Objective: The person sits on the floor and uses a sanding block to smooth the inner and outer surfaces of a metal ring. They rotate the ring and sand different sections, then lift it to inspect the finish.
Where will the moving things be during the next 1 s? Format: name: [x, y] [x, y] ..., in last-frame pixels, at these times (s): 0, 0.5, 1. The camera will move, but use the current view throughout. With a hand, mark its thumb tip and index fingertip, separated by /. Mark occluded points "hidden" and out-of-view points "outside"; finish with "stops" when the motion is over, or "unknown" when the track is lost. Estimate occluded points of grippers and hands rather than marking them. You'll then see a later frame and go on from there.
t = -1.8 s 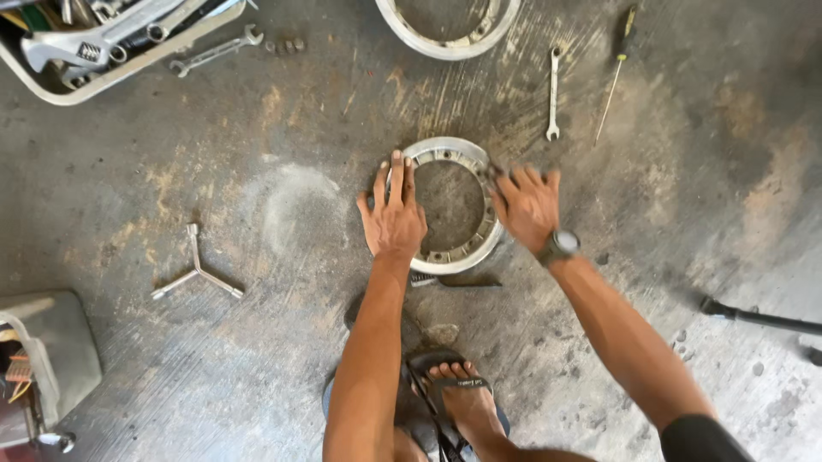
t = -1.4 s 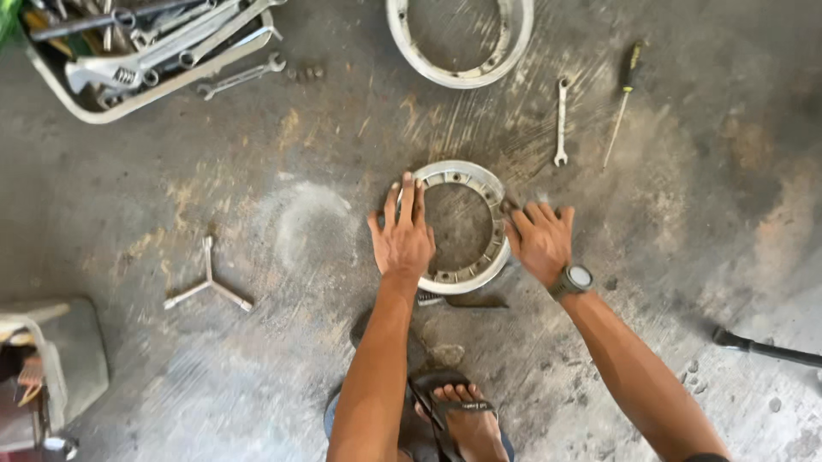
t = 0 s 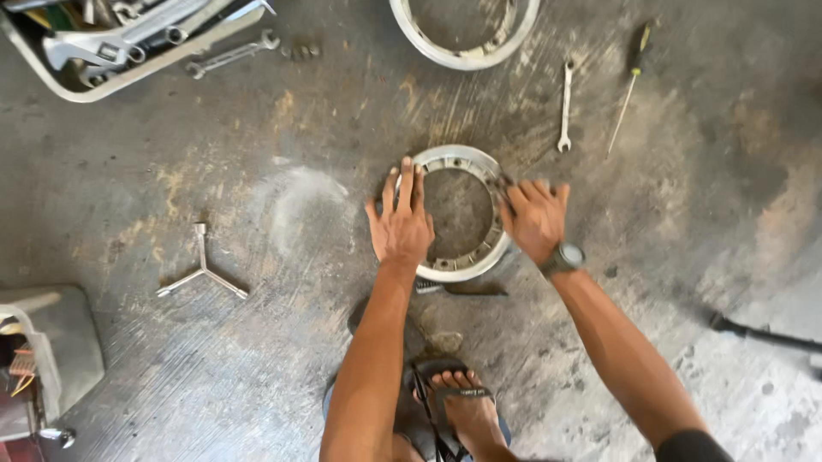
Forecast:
right hand: [599, 192]/[595, 201] [609, 208]/[605, 217] [602, 201]/[598, 209]

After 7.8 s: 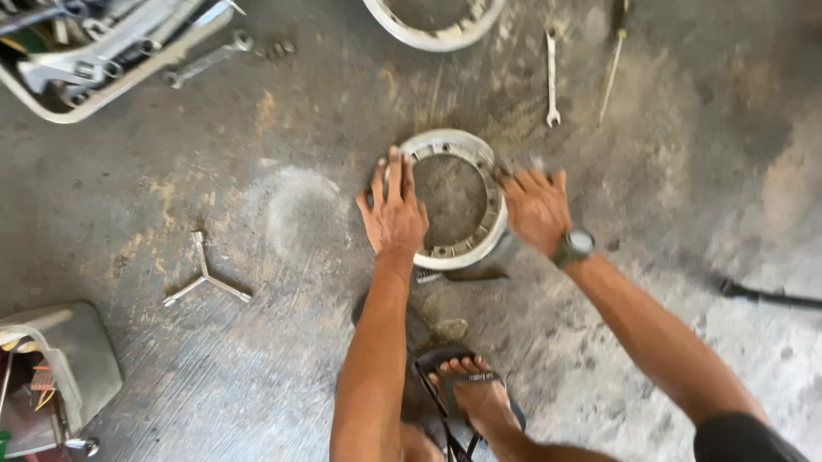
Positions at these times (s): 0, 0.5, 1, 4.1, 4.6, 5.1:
silver metal wheel rim ring: hidden [449, 204] [446, 204] [451, 203] [450, 185] [415, 204]
gray sandpaper sanding block: [503, 173] [494, 164] [501, 174] [500, 173] [531, 159] [599, 157]
right hand: [603, 178]/[598, 187] [593, 162]/[588, 172] [601, 176]/[596, 186] [588, 164]/[582, 174] [607, 171]/[604, 181] [674, 160]/[675, 176]

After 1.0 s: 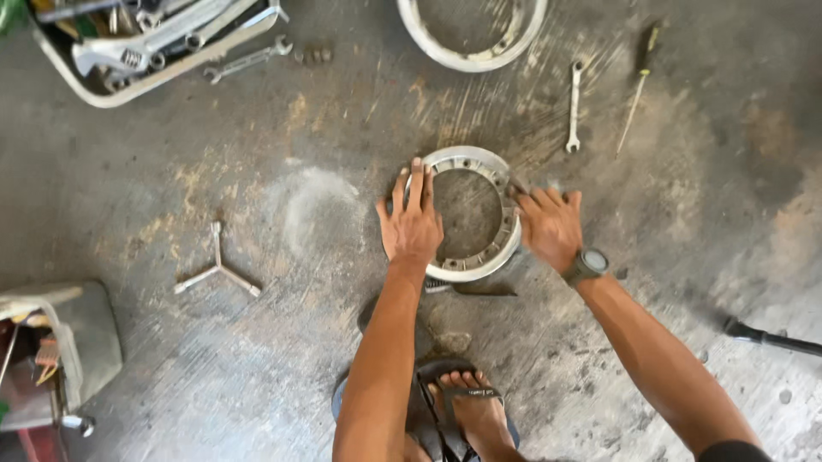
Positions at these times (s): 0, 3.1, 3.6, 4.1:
silver metal wheel rim ring: [462, 213] [468, 213] [467, 195] [435, 211]
gray sandpaper sanding block: [518, 189] [517, 188] [548, 176] [616, 179]
left hand: [347, 183]/[351, 193] [350, 184]/[355, 192] [340, 184]/[345, 194] [285, 160]/[293, 184]
right hand: [617, 198]/[612, 208] [605, 185]/[600, 194] [622, 193]/[619, 203] [690, 188]/[690, 203]

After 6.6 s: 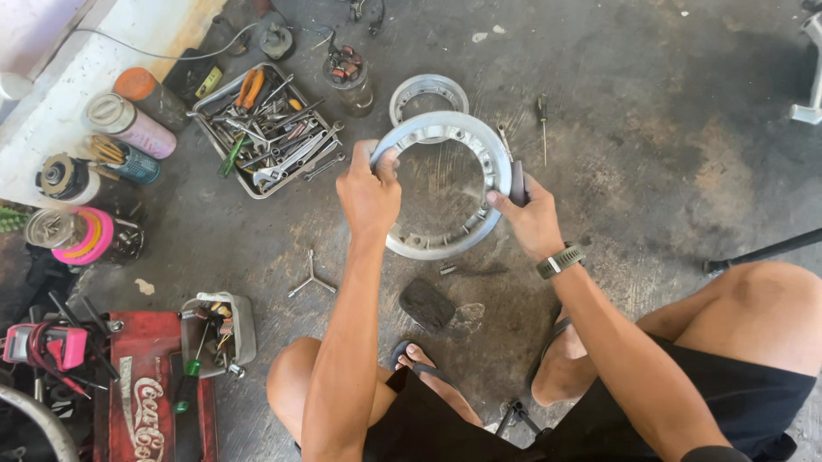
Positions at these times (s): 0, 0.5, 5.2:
silver metal wheel rim ring: [441, 185] [457, 198] [425, 210]
gray sandpaper sanding block: [518, 182] [538, 170] [479, 218]
right hand: [592, 185]/[587, 194] [606, 184]/[601, 193] [528, 215]/[522, 217]

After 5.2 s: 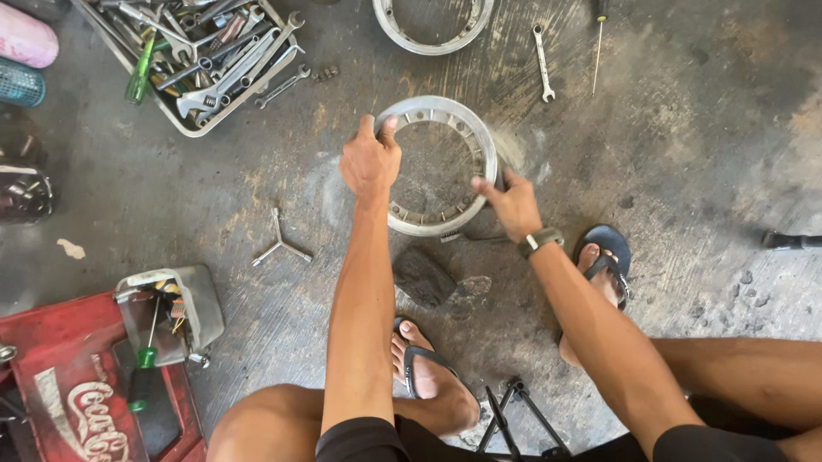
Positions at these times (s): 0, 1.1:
silver metal wheel rim ring: [432, 166] [531, 289]
gray sandpaper sanding block: [502, 177] [596, 122]
left hand: [314, 130]/[317, 137] [287, 252]/[293, 295]
right hand: [569, 176]/[564, 185] outside

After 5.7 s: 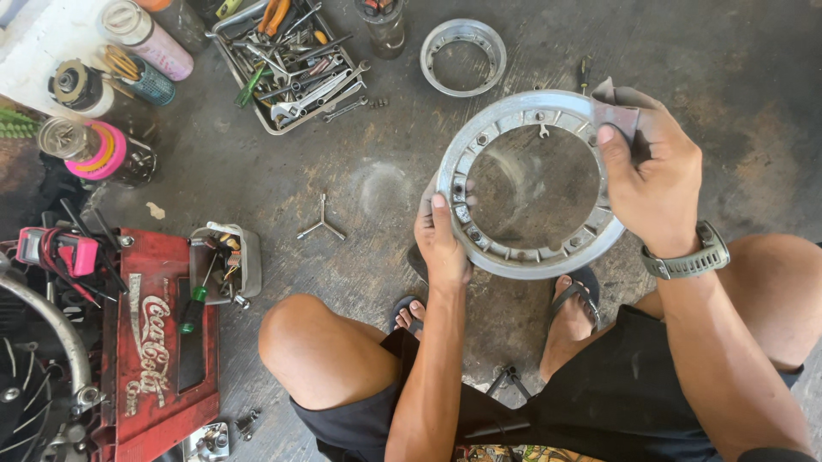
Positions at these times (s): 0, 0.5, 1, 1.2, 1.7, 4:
silver metal wheel rim ring: [536, 185] [535, 191] [534, 197] [516, 208] [513, 183] [582, 227]
gray sandpaper sanding block: hidden [570, 128] [480, 148] [472, 151] [489, 91] [502, 168]

